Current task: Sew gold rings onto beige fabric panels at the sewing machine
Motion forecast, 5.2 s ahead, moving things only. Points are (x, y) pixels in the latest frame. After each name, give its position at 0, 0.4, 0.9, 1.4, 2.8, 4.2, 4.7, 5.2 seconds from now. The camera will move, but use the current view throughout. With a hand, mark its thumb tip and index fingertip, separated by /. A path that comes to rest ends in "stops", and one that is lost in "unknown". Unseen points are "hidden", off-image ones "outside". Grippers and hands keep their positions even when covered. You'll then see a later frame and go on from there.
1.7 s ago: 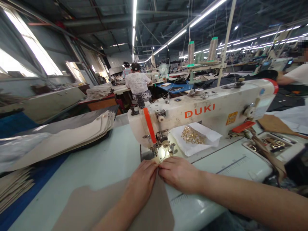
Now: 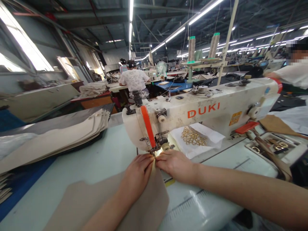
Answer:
beige fabric panel: (113, 198) (110, 206) (113, 202) (114, 196) outside (46, 143) (49, 141) (49, 141)
left hand: (152, 162)/(156, 161) (152, 166)/(155, 160) (153, 166)/(155, 160) (152, 166)/(156, 161) (142, 194)/(148, 181) (59, 151)/(56, 146) outside outside
right hand: (160, 169)/(158, 167) (160, 175)/(158, 173) (161, 177)/(160, 176) (160, 174)/(161, 175) (153, 204)/(153, 199) (157, 192)/(153, 198) (157, 195)/(155, 200) (157, 195)/(156, 201)

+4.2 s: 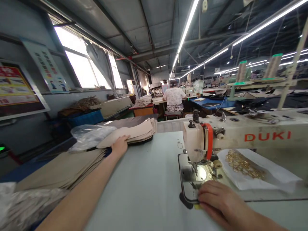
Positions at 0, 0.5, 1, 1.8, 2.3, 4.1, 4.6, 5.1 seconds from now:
beige fabric panel: (60, 168) (59, 171) (49, 177) outside outside (155, 211) (158, 207) (170, 207)
left hand: (131, 141)/(129, 137) (93, 159)/(88, 165) (92, 170)/(98, 174) outside outside unknown
right hand: (204, 205)/(198, 209) (205, 207)/(201, 213) (205, 207)/(202, 214) outside/(181, 206) (189, 224)/(180, 200) (186, 212)/(180, 192) (185, 211)/(179, 192) (208, 200)/(204, 196)

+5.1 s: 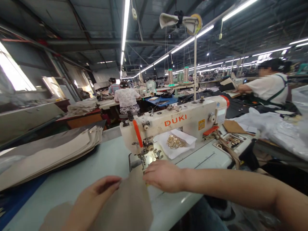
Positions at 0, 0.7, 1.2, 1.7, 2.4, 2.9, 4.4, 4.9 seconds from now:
beige fabric panel: (113, 209) (130, 194) (129, 193) (129, 192) (97, 211) stops
gold ring: hidden hidden hidden (170, 147) (143, 169) (143, 171) (138, 179) (138, 176)
left hand: (124, 180)/(124, 180) (137, 173)/(138, 173) (137, 173)/(138, 173) (137, 173)/(138, 172) (137, 173)/(138, 175) (140, 176)/(140, 177) (136, 182)/(136, 181) (138, 176)/(133, 180)
right hand: (147, 182)/(147, 180) (170, 145)/(170, 146) (168, 143)/(169, 145) (168, 143)/(167, 145) (145, 170)/(143, 170) (144, 172)/(144, 170) (137, 187)/(139, 177) (141, 176)/(143, 176)

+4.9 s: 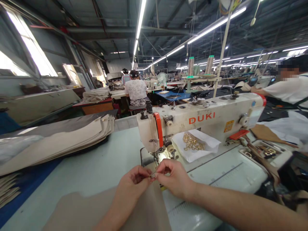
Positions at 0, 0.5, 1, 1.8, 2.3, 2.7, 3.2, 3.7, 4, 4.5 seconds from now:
beige fabric panel: (111, 209) (111, 209) (111, 209) (107, 217) (109, 219) (110, 220) (110, 221) (113, 215) (114, 210) (115, 210)
small beige fabric tab: (153, 175) (153, 175) (154, 173) (154, 170) (154, 169) (156, 168) (158, 171) (158, 171) hidden hidden
gold ring: (154, 176) (154, 176) (156, 174) (158, 169) (157, 169) hidden hidden hidden hidden hidden
left hand: (154, 177)/(148, 180) (153, 176)/(148, 176) (153, 176)/(152, 174) (149, 184)/(149, 169) (152, 182)/(153, 175) (156, 175)/(158, 180) (155, 174)/(158, 176) stops
right hand: (156, 176)/(158, 177) (155, 177)/(157, 173) (155, 176)/(157, 176) (161, 171)/(159, 173) (159, 173)/(160, 176) (160, 171)/(162, 176) (170, 186)/(167, 187) (161, 191)/(160, 186) stops

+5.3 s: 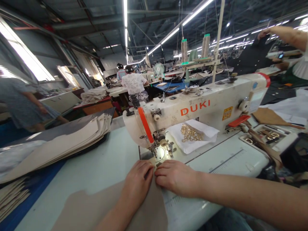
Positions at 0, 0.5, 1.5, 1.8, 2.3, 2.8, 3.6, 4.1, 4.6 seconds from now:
beige fabric panel: (113, 205) (115, 203) (113, 206) (113, 203) (117, 188) (118, 184) (118, 190) (118, 192) (116, 184)
left hand: (152, 167)/(155, 170) (153, 167)/(155, 169) (151, 172)/(155, 170) (152, 169)/(156, 168) (153, 158)/(156, 158) (153, 158)/(156, 157) (152, 160)/(156, 157) stops
right hand: (158, 187)/(160, 185) (158, 186)/(160, 184) (158, 181)/(158, 178) (158, 178)/(159, 176) (159, 167)/(160, 165) (158, 166)/(159, 164) (159, 168)/(160, 166) stops

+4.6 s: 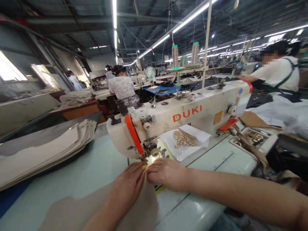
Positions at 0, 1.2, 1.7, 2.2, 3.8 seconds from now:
beige fabric panel: (99, 207) (98, 215) outside outside outside
left hand: (145, 173)/(148, 168) (144, 174)/(146, 169) (130, 229)/(124, 196) outside outside
right hand: (151, 183)/(152, 181) (151, 185)/(151, 184) (148, 201)/(151, 198) (148, 202)/(150, 205) (149, 197)/(152, 201)

